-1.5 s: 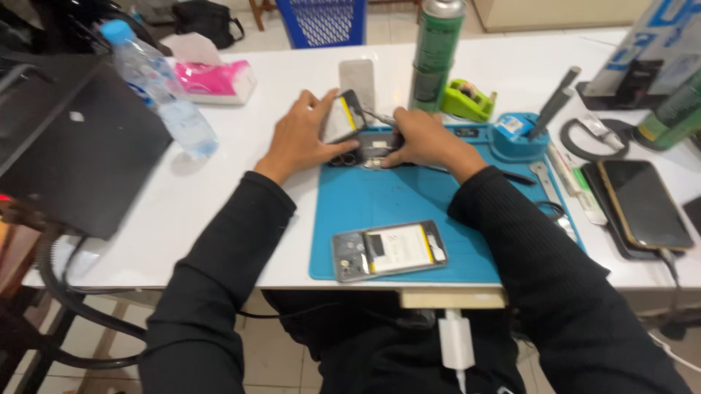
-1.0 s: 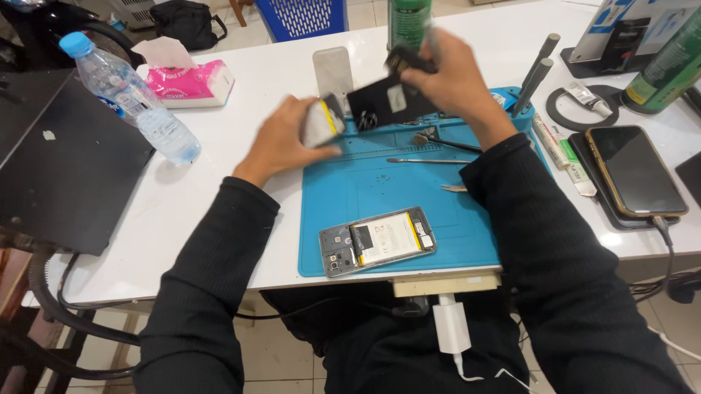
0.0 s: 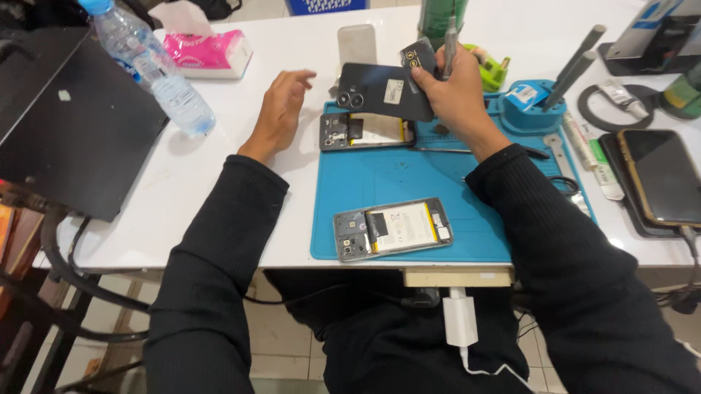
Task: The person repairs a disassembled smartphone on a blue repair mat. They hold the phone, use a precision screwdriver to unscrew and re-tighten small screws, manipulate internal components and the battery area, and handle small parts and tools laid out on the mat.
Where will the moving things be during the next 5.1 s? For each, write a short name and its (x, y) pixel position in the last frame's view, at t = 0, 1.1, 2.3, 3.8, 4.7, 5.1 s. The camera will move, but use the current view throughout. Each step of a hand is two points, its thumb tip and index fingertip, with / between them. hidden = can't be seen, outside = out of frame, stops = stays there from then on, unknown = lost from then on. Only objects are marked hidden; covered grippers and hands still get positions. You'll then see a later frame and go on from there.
gray precision screwdriver: (450, 46) (402, 99) (390, 109) (506, 172) (520, 191) (516, 190)
black phone back cover: (386, 91) (370, 135) (369, 134) (368, 140) stops
dark film with yellow icons: (417, 59) (391, 125) (391, 129) stops
opened phone with gray frame: (393, 229) (393, 229) (393, 229) (425, 228) (412, 233) (412, 233)
left hand: (316, 65)/(331, 52) (368, 156)/(352, 112) (369, 145)/(364, 105) (407, 227)/(397, 194) (392, 175)/(390, 170) (386, 175)/(383, 172)
right hand: (395, 50)/(431, 42) (385, 126)/(398, 100) (385, 158)/(399, 114) (506, 188)/(506, 175) (507, 191)/(512, 181) (502, 190)/(506, 179)

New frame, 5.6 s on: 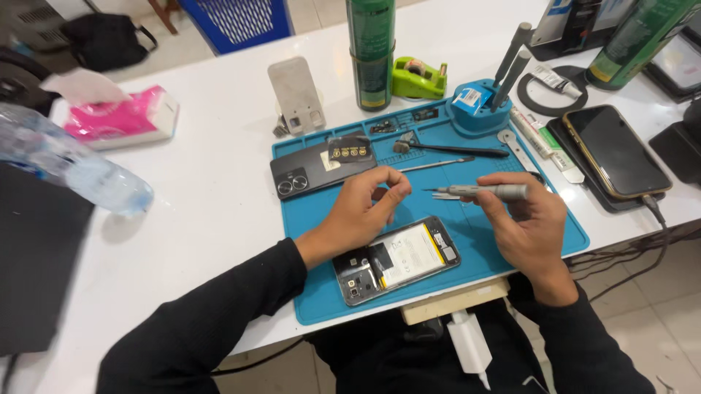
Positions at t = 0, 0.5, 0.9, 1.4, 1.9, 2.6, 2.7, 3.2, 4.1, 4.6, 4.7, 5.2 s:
gray precision screwdriver: (487, 192) (481, 217) (474, 220) (470, 220) (471, 220) (484, 213) (481, 214) (468, 217) (465, 209) (467, 207) (464, 204) (473, 205)
opened phone with gray frame: (396, 260) (396, 260) (396, 260) (396, 260) (396, 260) (410, 259) (411, 259) (410, 260) (405, 263) stops
left hand: (407, 185)/(406, 189) (406, 195)/(408, 210) (408, 199)/(410, 214) (407, 201)/(407, 214) (411, 205)/(413, 212) (448, 264)/(442, 221) (449, 263)/(443, 221) (451, 264)/(444, 223) (357, 194)/(357, 184) (344, 187)/(354, 185) (347, 188)/(354, 186) (353, 189)/(357, 181)
right hand: (482, 190)/(485, 178) (475, 218)/(485, 201) (466, 222)/(477, 204) (460, 227)/(470, 206) (461, 226)/(470, 209) (465, 219)/(507, 200) (462, 221)/(498, 202) (454, 222)/(477, 205) (465, 222)/(480, 194) (455, 226)/(479, 192) (453, 223)/(475, 190) (463, 218)/(489, 189)

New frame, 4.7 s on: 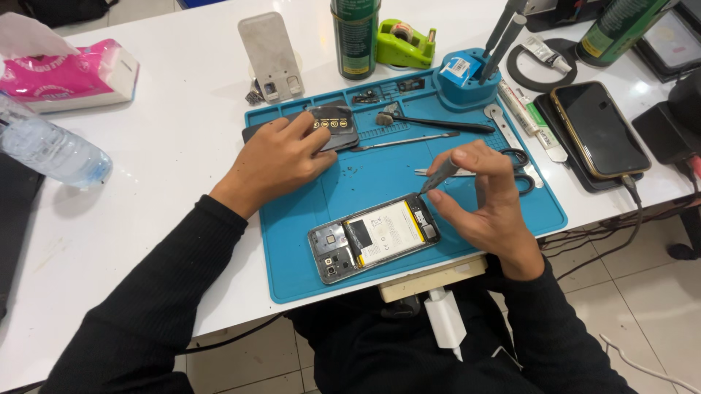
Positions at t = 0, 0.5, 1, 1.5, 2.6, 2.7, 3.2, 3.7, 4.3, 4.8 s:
gray precision screwdriver: (440, 175) (451, 177) (460, 175) (460, 178) (459, 193) stops
left hand: (317, 158)/(326, 155) (324, 158)/(328, 150) (366, 190)/(359, 188) (386, 186)/(383, 201) (387, 178)/(380, 204) (387, 178)/(381, 203) (389, 181)/(386, 204) (391, 182)/(388, 205) (410, 225)/(408, 217) (429, 245)/(430, 212)
right hand: (428, 196)/(453, 159) (440, 191)/(468, 158) (446, 188)/(484, 154) (454, 188)/(512, 166) (454, 197)/(510, 193) (454, 196)/(510, 192) (457, 194)/(511, 188) (455, 194)/(509, 189) (451, 202)/(494, 173) (456, 199)/(481, 171)

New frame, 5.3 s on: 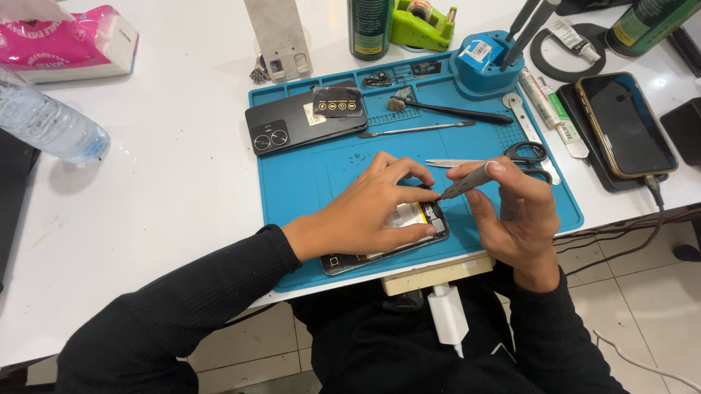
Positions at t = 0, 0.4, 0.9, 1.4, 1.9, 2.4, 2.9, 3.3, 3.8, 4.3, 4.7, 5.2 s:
gray precision screwdriver: (466, 183) (464, 185) (457, 188) (465, 185) (459, 191) (492, 175) (519, 172) (518, 179) (508, 185) (502, 185) (507, 185) (510, 187)
left hand: (431, 238)/(436, 202) (433, 240)/(437, 204) (365, 136)/(376, 121) (416, 161)/(418, 151) (413, 144)/(407, 138) (433, 165)/(426, 170) (436, 168)/(431, 173) (434, 167)/(434, 171) (432, 157)/(435, 170) (434, 158)/(436, 172) (433, 159)/(435, 173) (438, 167)/(438, 177)
right hand: (464, 193)/(491, 166) (459, 195)/(482, 171) (447, 206)/(476, 169) (468, 193)/(487, 164) (453, 201)/(472, 176) (479, 184)/(530, 152) (507, 173)/(572, 165) (508, 178)/(578, 173) (497, 185)/(563, 195) (491, 186)/(556, 194) (496, 187)/(559, 194) (497, 188)/(561, 193)

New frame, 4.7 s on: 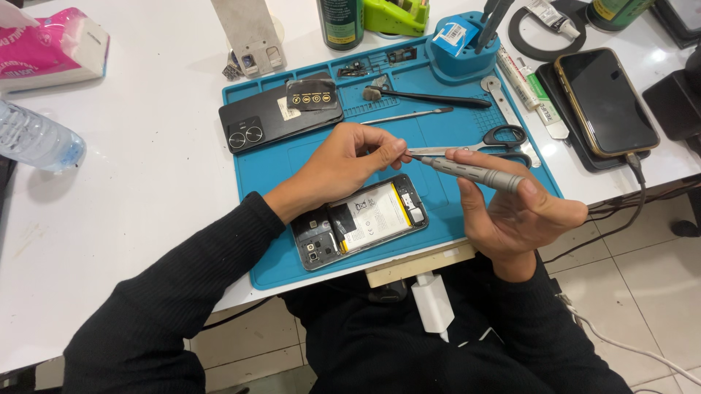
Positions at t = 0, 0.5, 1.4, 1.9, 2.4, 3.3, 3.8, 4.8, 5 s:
gray precision screwdriver: (473, 172) (477, 173) (486, 169) (489, 169) (484, 170) (456, 178) (444, 181) (438, 190) (439, 186)
left hand: (403, 148)/(408, 162) (408, 156)/(410, 166) (408, 155)/(410, 171) (408, 158)/(412, 169) (414, 171)/(418, 170) (419, 237)/(418, 208) (418, 239)/(421, 201) (426, 237)/(420, 197) (425, 238)/(413, 202)
right hand: (464, 174)/(523, 179) (466, 174)/(526, 177) (477, 167)/(540, 175) (477, 169)/(542, 173) (473, 174)/(535, 170) (451, 187)/(485, 157) (444, 193)/(463, 162) (440, 202)/(455, 176) (433, 200)/(452, 168)

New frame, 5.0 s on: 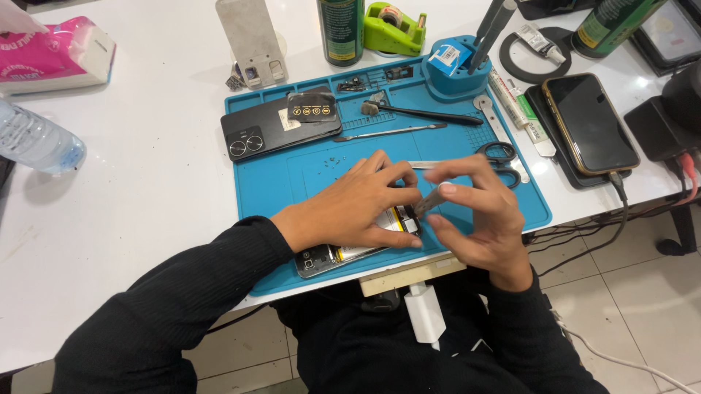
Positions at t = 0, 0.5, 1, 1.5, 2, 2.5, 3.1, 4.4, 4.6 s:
gray precision screwdriver: (432, 199) (428, 202) (429, 199) (437, 191) (477, 179) (482, 188) (485, 192) (477, 194) (470, 201)
left hand: (417, 250)/(407, 215) (403, 208)/(409, 195) (309, 184)/(310, 171) (345, 176)/(331, 174) (396, 184)/(401, 187) (399, 186)/(397, 205) (400, 187)/(400, 205) (410, 219)/(414, 217) (411, 267)/(420, 235)
right hand: (426, 213)/(444, 183) (428, 212)/(444, 185) (423, 213)/(440, 184) (426, 204)/(453, 172) (470, 180)/(531, 178) (473, 186)/(541, 183) (478, 191)/(544, 189) (466, 197)/(533, 187) (461, 205)/(516, 180)

